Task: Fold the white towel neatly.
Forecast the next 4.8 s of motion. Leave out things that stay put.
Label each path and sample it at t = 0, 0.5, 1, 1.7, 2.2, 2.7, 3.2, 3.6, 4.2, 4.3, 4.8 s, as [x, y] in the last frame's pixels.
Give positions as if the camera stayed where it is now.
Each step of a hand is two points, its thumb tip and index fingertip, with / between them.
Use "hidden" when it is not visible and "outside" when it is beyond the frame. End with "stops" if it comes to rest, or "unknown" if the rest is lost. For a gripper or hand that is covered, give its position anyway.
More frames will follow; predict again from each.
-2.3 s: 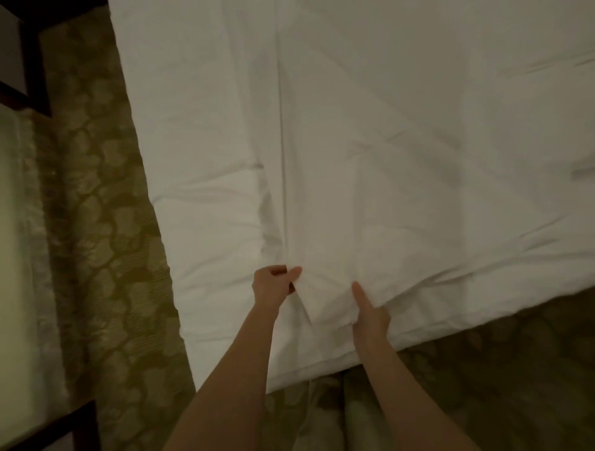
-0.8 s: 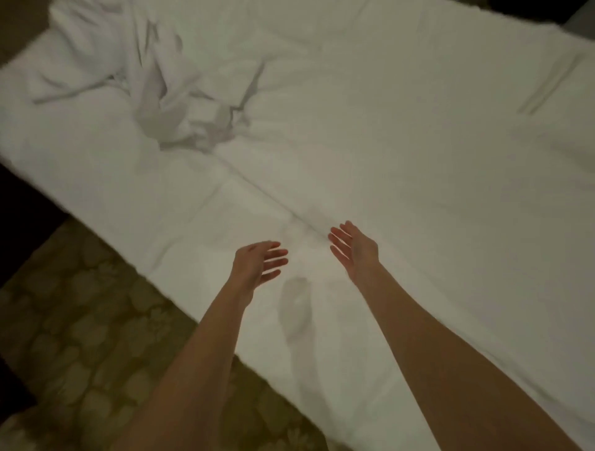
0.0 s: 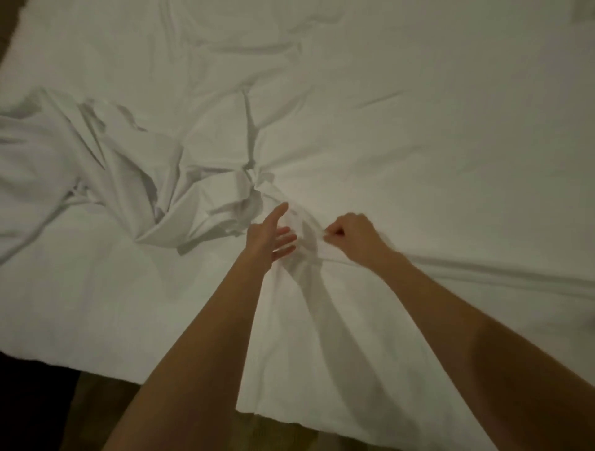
large white towel: [363, 186] [378, 213] [383, 221] [522, 208] [543, 224] [429, 222] [322, 217] [299, 229] [263, 219] [247, 225] [165, 209]
left hand: [291, 207]/[283, 222] [326, 271]/[291, 277] [279, 317]/[285, 327] [550, 294]/[537, 297] [573, 327]/[556, 324] [365, 312]/[368, 317] [272, 294]/[274, 301] [235, 282]/[235, 286] [132, 208]/[169, 220] [123, 199]/[149, 203] [31, 209]/[48, 209]
right hand: [325, 234]/[325, 236] [330, 317]/[332, 326] [367, 312]/[363, 321] outside outside outside [360, 308]/[360, 301] [304, 302]/[298, 328] [246, 207]/[252, 208] [237, 208]/[238, 216] [164, 298]/[173, 287]

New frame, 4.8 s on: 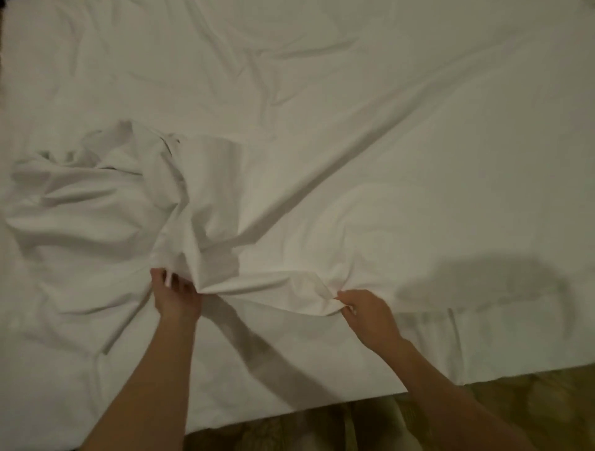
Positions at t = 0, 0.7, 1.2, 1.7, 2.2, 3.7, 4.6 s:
large white towel: [316, 219] [309, 218] [312, 218] [287, 184] [288, 173] [266, 211] [277, 217]
left hand: [162, 262]/[178, 256] [183, 208]/[159, 201] [256, 175]/[234, 162] [213, 148]/[194, 161] [259, 123]/[249, 99] [66, 246]/[83, 248] [211, 155]/[195, 134]
right hand: [341, 307]/[336, 296] [307, 230]/[307, 235] [300, 139]/[303, 128] [282, 92]/[301, 114] [278, 85]/[286, 90] [190, 329]/[196, 301] [252, 169]/[252, 147]

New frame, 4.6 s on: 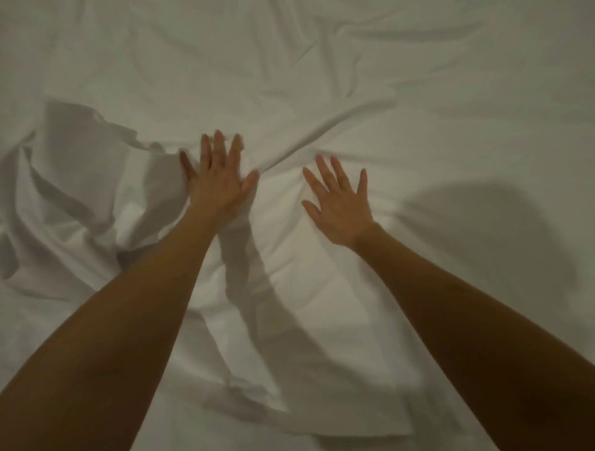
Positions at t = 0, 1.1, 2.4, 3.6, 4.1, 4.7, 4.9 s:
large white towel: [325, 260] [405, 258] outside outside outside outside outside
left hand: [253, 170]/[235, 136] [391, 244]/[375, 208] outside outside outside outside outside
right hand: [306, 199]/[308, 165] [429, 207]/[440, 180] outside outside outside outside outside

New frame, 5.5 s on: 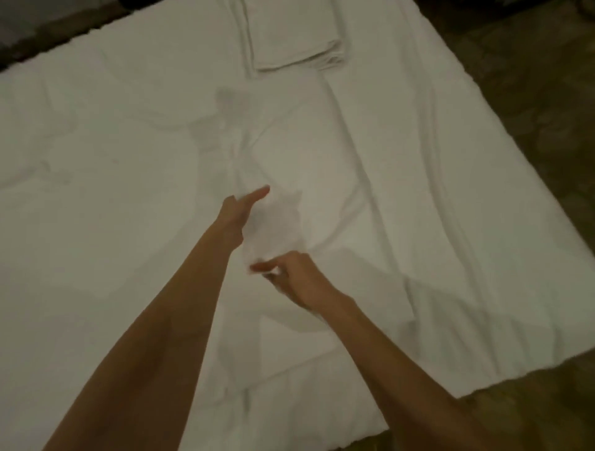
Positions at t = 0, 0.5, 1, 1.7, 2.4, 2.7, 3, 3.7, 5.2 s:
large white towel: [223, 251] [242, 250] [249, 253] [241, 247] [256, 230] [248, 223] [248, 223] [244, 222] [251, 251]
left hand: [269, 188]/[269, 197] [246, 231]/[245, 235] [254, 246]/[251, 249] [229, 224]/[233, 231] [212, 149]/[211, 152] [193, 154]/[193, 156] [190, 154]/[189, 157] [220, 204]/[226, 215] [275, 339]/[266, 338]
right hand: [263, 273]/[251, 268] [320, 322]/[307, 349] [368, 320]/[368, 333] [349, 260]/[365, 246] [285, 113]/[303, 117] [291, 99]/[298, 105] [285, 106]/[296, 110] [279, 115]/[290, 129] [346, 259]/[359, 261]

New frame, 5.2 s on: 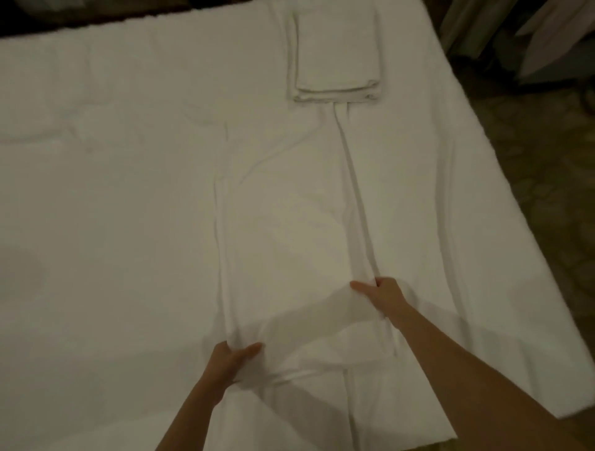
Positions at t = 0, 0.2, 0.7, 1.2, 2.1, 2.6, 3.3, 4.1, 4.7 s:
large white towel: [260, 256] [261, 256] [261, 258] [262, 261] [141, 289] [75, 302] [105, 298] [97, 291] [111, 253]

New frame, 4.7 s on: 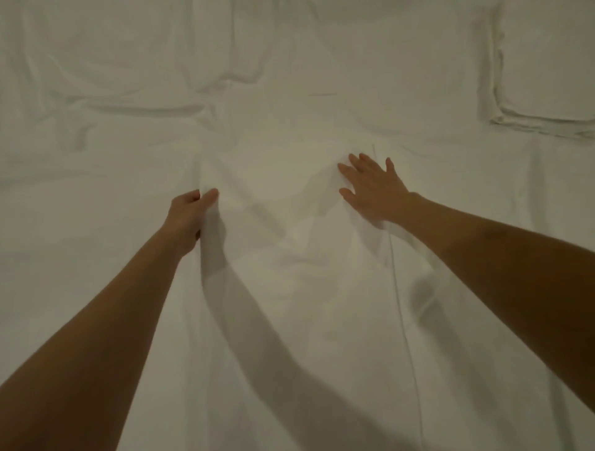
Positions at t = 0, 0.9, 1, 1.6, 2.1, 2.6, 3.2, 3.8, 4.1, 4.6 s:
large white towel: [270, 288] [273, 287] [274, 290] [263, 320] outside outside outside outside outside outside
left hand: [217, 192]/[220, 201] [228, 232]/[229, 237] [227, 249]/[226, 257] [234, 386]/[221, 387] [176, 401]/[108, 312] unknown
right hand: [343, 185]/[343, 160] [357, 197]/[379, 175] [367, 214]/[381, 204] [377, 348]/[385, 347] [482, 387]/[477, 309] unknown

